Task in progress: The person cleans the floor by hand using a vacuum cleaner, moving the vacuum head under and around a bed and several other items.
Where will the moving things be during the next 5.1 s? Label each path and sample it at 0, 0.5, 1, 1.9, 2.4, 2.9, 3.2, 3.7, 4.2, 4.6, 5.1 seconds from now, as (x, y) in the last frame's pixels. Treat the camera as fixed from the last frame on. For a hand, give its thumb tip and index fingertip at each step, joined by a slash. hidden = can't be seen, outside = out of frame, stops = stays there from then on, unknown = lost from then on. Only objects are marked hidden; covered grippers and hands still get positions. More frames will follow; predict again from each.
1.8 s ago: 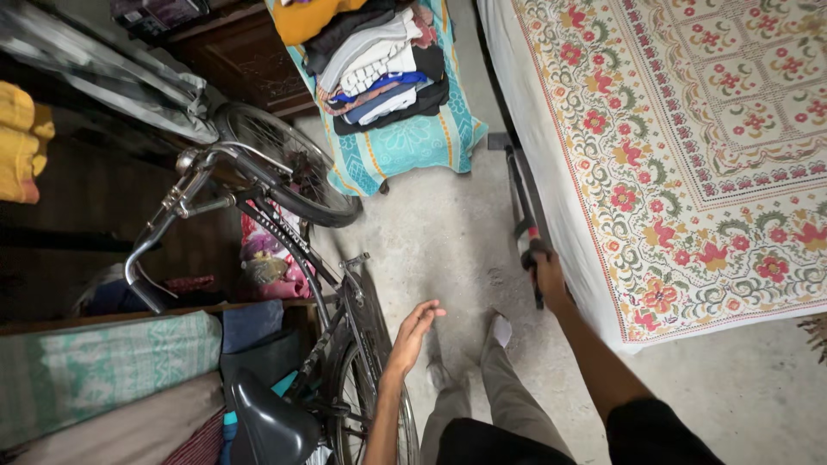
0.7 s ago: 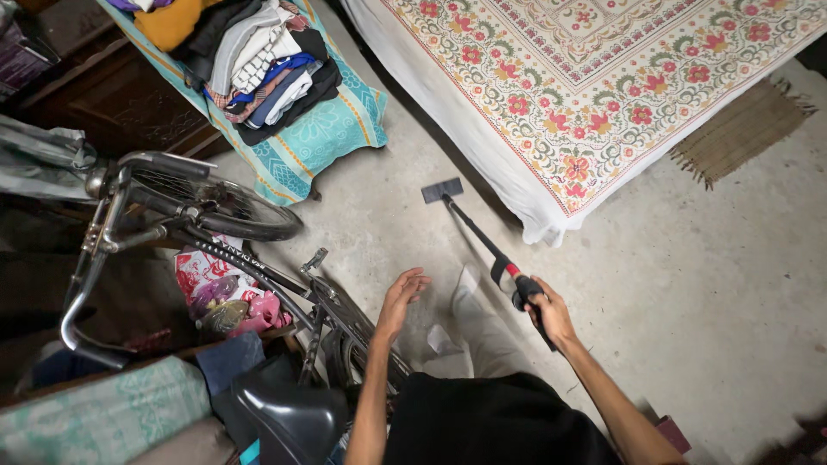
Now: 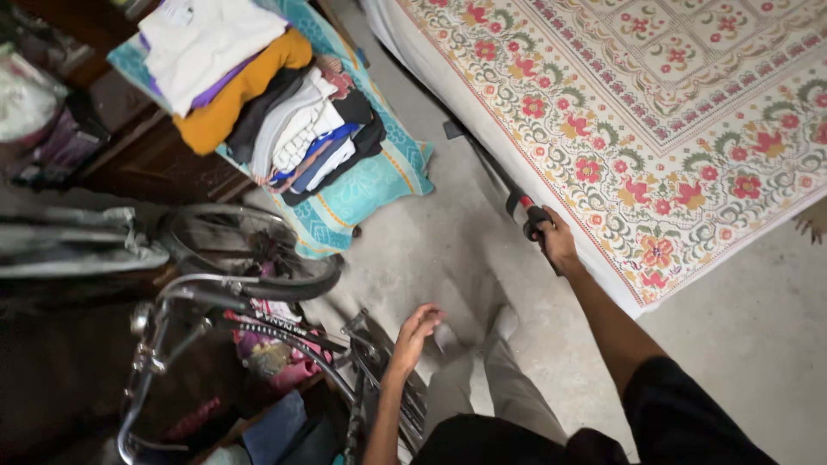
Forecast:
black stick vacuum cleaner with red collar: (514, 191) (540, 283) (520, 382) outside outside outside outside outside outside outside outside
left hand: (433, 318)/(438, 305) (457, 250)/(465, 251) (473, 300)/(477, 301) (554, 440)/(556, 431) (602, 417)/(600, 410) (633, 355)/(622, 351) (673, 392)/(660, 389) outside/(687, 453) outside outside outside
right hand: (541, 225)/(541, 208) (553, 341)/(560, 320) (508, 451)/(523, 429) outside outside outside outside outside outside outside outside

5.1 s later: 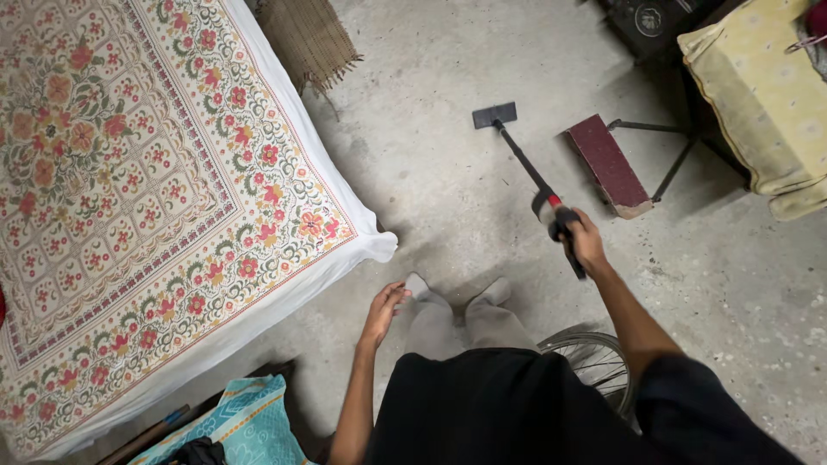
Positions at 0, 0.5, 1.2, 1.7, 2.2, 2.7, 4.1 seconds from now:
black stick vacuum cleaner with red collar: (544, 189) (555, 294) (513, 218) (497, 290) (524, 147) (627, 50) (511, 6)
left hand: (399, 290)/(404, 284) (380, 251)/(385, 244) (319, 227)/(328, 226) (330, 203)/(340, 203) (363, 153)/(370, 158) (399, 83)/(401, 91) outside
right hand: (571, 222)/(568, 207) (581, 353)/(583, 332) (528, 258)/(536, 246) (496, 345)/(510, 332) (538, 200)/(546, 189) (639, 79)/(640, 73) (500, 40)/(511, 43)

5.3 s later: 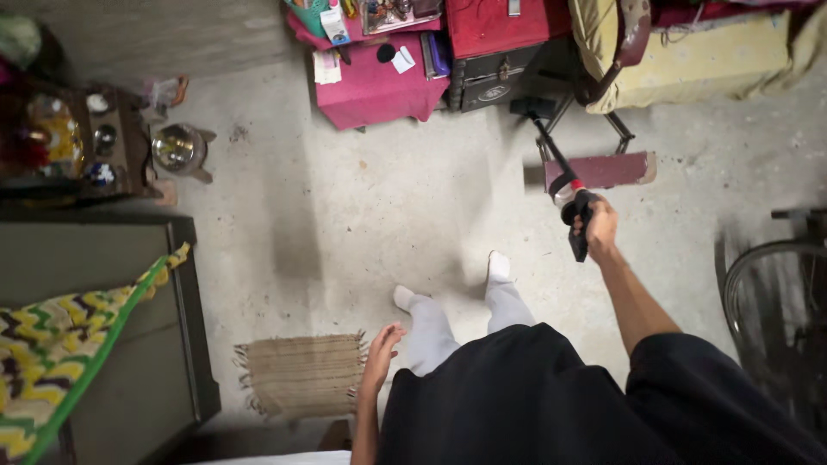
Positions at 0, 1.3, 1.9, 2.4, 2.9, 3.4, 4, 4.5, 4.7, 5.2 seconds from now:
black stick vacuum cleaner with red collar: (570, 176) (493, 211) (493, 156) (513, 202) (508, 277) (506, 183) (516, 189) (505, 289) (491, 307) (462, 197)
left hand: (395, 332)/(399, 326) (342, 306)/(351, 301) (368, 306)/(375, 302) (363, 308)/(370, 301) (358, 311)/(367, 306) (377, 319)/(384, 314) (385, 325)/(391, 320) (347, 330)/(355, 322) (328, 333)/(338, 325) (337, 337)/(346, 332)
right hand: (594, 205)/(588, 198) (515, 253)/(516, 237) (521, 194)/(521, 178) (543, 241)/(543, 226) (530, 329)/(533, 309) (530, 224)/(532, 206) (543, 230)/(543, 214) (524, 346)/(532, 326) (508, 367)/(517, 343) (484, 236)/(484, 222)

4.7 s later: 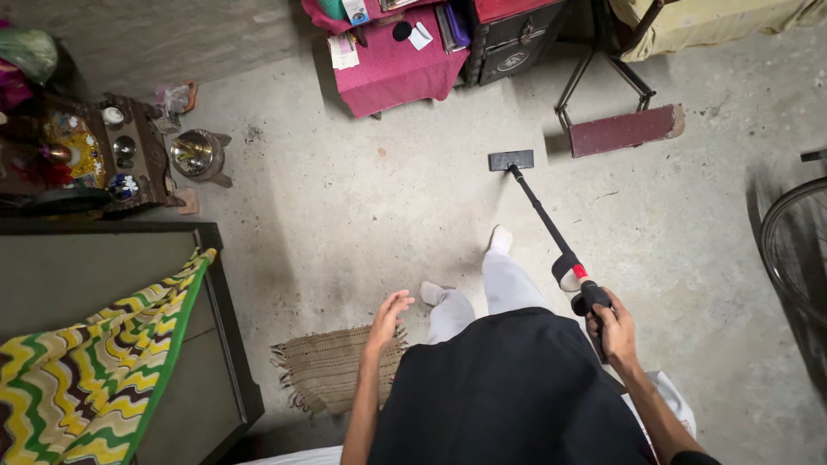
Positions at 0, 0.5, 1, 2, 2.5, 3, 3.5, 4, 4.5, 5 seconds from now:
black stick vacuum cleaner with red collar: (567, 253) (526, 146) (534, 154) (539, 212) (512, 148) (539, 237) (548, 301) (526, 195) (479, 139) (514, 257)
left hand: (403, 299)/(408, 293) (413, 302)/(418, 298) (415, 309)/(419, 304) (421, 304)/(424, 297) (438, 318)/(441, 310) (427, 323)/(432, 314) (416, 328)/(422, 319) (413, 313)/(418, 307) (414, 312)/(417, 307) (396, 332)/(401, 324)
right hand: (597, 308)/(599, 286) (555, 181)/(550, 169) (564, 189)/(565, 175) (571, 254)/(568, 236) (540, 175)/(538, 160) (574, 277)/(569, 260) (583, 358)/(581, 331) (568, 234)/(562, 212) (507, 164)/(506, 148) (545, 300)/(541, 282)

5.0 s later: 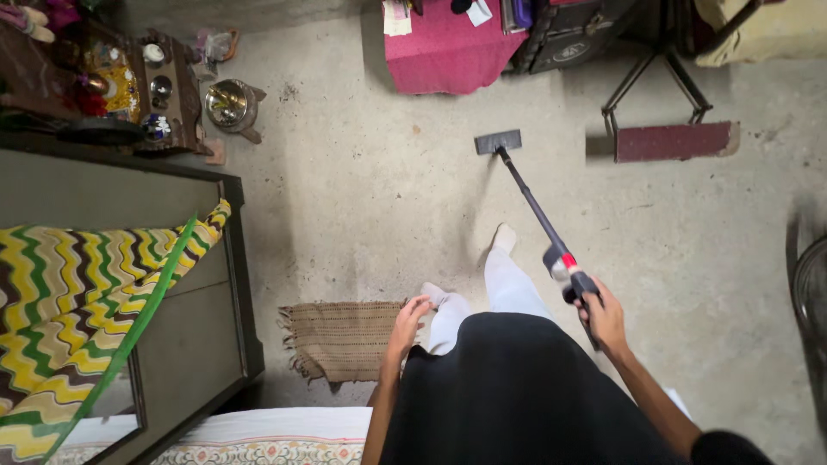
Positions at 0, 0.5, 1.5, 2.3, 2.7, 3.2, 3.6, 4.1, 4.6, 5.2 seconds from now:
black stick vacuum cleaner with red collar: (558, 245) (542, 273) (516, 213) (615, 246) (633, 191) (591, 344) (579, 389) (647, 276) (601, 366) (595, 439)
left hand: (424, 304)/(428, 298) (401, 310)/(408, 304) (392, 309)/(398, 303) (451, 305)/(453, 299) (466, 302)/(468, 297) (454, 320)/(458, 314) (439, 344)/(445, 337) (448, 343)/(452, 337) (457, 348)/(459, 341) (490, 363)/(494, 355)
right hand: (586, 294)/(583, 274) (574, 329)/(573, 305) (546, 253)/(547, 234) (629, 299)/(634, 279) (646, 233)/(649, 218) (603, 405)/(605, 385) (588, 462)/(596, 438) (661, 324)/(661, 304) (604, 428)/(612, 408) outside

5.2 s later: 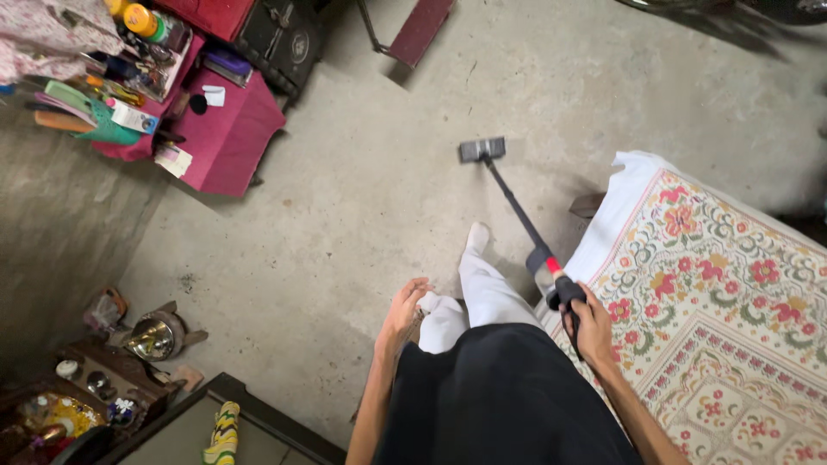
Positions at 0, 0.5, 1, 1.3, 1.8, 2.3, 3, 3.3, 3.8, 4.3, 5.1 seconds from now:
black stick vacuum cleaner with red collar: (541, 249) (503, 72) (489, 182) (484, 267) (493, 158) (490, 110) (423, 245) (471, 194) (543, 121) (495, 189) (541, 137)
left hand: (422, 290)/(428, 280) (414, 269)/(416, 264) (379, 274)/(386, 268) (354, 270)/(364, 260) (353, 227)/(364, 222) (341, 188)/(351, 185) (290, 152)/(299, 146) (295, 143)/(304, 139) (323, 124)/(328, 124) (353, 86)/(357, 85) (363, 61)/(369, 65)
right hand: (575, 302)/(575, 280) (521, 100)/(518, 94) (506, 212)/(501, 210) (500, 320)/(510, 300) (511, 204)/(505, 193) (496, 139)/(495, 140) (412, 299)/(430, 284) (468, 249)/(483, 236) (545, 161)/(544, 154) (487, 239)/(497, 230) (525, 185)/(530, 177)

